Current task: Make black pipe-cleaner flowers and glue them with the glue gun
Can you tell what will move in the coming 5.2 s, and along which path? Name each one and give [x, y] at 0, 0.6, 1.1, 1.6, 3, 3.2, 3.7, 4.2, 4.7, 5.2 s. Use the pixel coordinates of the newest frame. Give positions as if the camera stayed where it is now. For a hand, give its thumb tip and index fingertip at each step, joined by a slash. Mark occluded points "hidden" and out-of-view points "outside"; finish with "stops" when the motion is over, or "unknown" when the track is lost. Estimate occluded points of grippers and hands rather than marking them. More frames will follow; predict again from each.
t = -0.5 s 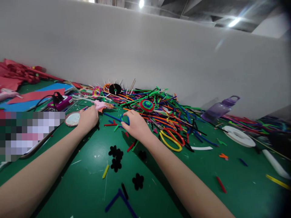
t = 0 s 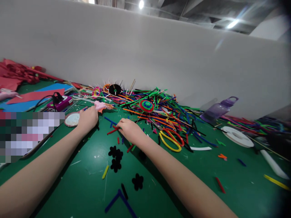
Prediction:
green pipe cleaner pieces: [134, 147] [134, 147] [135, 131] [134, 131] [151, 130] hidden hidden hidden hidden hidden
red pipe cleaner scraps: [112, 131] [112, 131] [112, 131] [112, 131] [112, 131] [112, 131] [115, 134] [159, 110] hidden hidden
red pipe cleaner piece: [130, 148] [130, 148] [130, 148] [146, 145] hidden hidden hidden hidden hidden hidden
right hand: [120, 128]/[116, 128] [149, 113]/[145, 112] [138, 141]/[135, 130] [139, 133]/[138, 131] [157, 129]/[154, 134] [148, 129]/[145, 130] [118, 135]/[117, 134] [157, 114]/[152, 111] [139, 137]/[138, 131] [145, 113]/[144, 108]

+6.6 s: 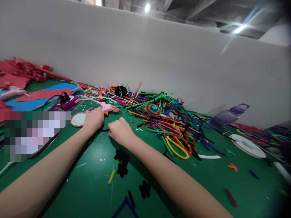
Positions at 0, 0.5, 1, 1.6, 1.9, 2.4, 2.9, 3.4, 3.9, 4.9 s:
pink glue gun: [106, 108] [107, 108] [107, 108] [109, 106] [111, 106] [111, 106] [117, 109] [116, 118] [117, 121] [120, 124]
black pipe-cleaner flower: [125, 158] [125, 158] [121, 159] [134, 139] [136, 140] stops
black pipe cleaner scrap: [105, 130] [185, 85] hidden hidden hidden hidden hidden hidden hidden hidden
left hand: [105, 112]/[102, 111] [103, 111]/[102, 110] [103, 111]/[102, 111] [105, 110]/[104, 108] [107, 110]/[106, 107] [107, 111]/[107, 108] [113, 115]/[111, 113] [114, 127]/[109, 121] [116, 130]/[108, 122] [116, 130]/[112, 126]
right hand: [109, 131]/[109, 132] [159, 110]/[156, 106] [121, 165]/[116, 156] [133, 155]/[132, 142] [138, 152]/[136, 134] [127, 161]/[130, 141] [151, 145]/[144, 138] [167, 136]/[161, 140] stops

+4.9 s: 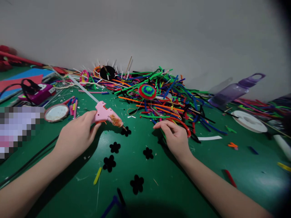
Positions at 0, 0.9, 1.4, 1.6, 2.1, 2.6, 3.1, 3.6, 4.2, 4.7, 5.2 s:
pink glue gun: [105, 114] [106, 114] [106, 114] [106, 114] [106, 114] [99, 109] [100, 106] [103, 110] [104, 108] [105, 109] [97, 112]
left hand: [99, 122]/[96, 118] [99, 122]/[96, 116] [99, 122]/[97, 117] [100, 122]/[97, 118] [100, 122]/[96, 116] [99, 121]/[89, 111] [91, 116]/[92, 106] [100, 118]/[98, 111] [97, 117]/[97, 114] [93, 116]/[96, 113] [97, 116]/[97, 110]
right hand: [160, 123]/[154, 128] [152, 126]/[149, 130] [132, 133]/[132, 134] [129, 133]/[128, 135] [131, 133]/[131, 137] [131, 133]/[131, 138] [135, 131]/[135, 136] [77, 113]/[68, 115] [48, 115]/[50, 120] [45, 113]/[46, 117] [71, 89]/[61, 92]

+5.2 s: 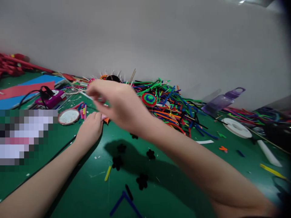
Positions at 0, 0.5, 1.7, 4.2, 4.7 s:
right hand: [96, 99]/[87, 100] [139, 132]/[137, 132] [142, 133]/[133, 132] [58, 116]/[58, 119] [117, 102]/[110, 98]

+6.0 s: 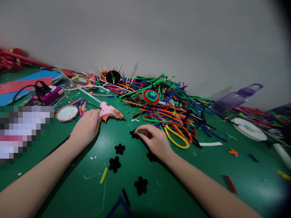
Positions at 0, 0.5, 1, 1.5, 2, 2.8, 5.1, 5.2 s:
left hand: [100, 118]/[101, 114] [100, 118]/[101, 114] [100, 118]/[101, 114] [101, 118]/[101, 113] [100, 118]/[102, 114] [101, 118]/[102, 114] [106, 119]/[105, 113] [104, 119]/[103, 115]
right hand: [137, 132]/[135, 132] [138, 132]/[136, 131] [137, 134]/[138, 133] [136, 136]/[137, 133] [137, 137]/[134, 135] [138, 136]/[133, 136] [63, 115]/[59, 118] [61, 115]/[57, 119]

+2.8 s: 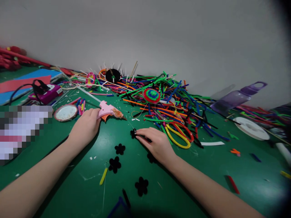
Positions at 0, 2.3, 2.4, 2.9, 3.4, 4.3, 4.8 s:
right hand: [138, 136]/[133, 135] [62, 114]/[58, 118] [60, 115]/[55, 118] [47, 113]/[48, 116] [43, 112]/[42, 120] [138, 131]/[136, 133] [139, 131]/[137, 131]

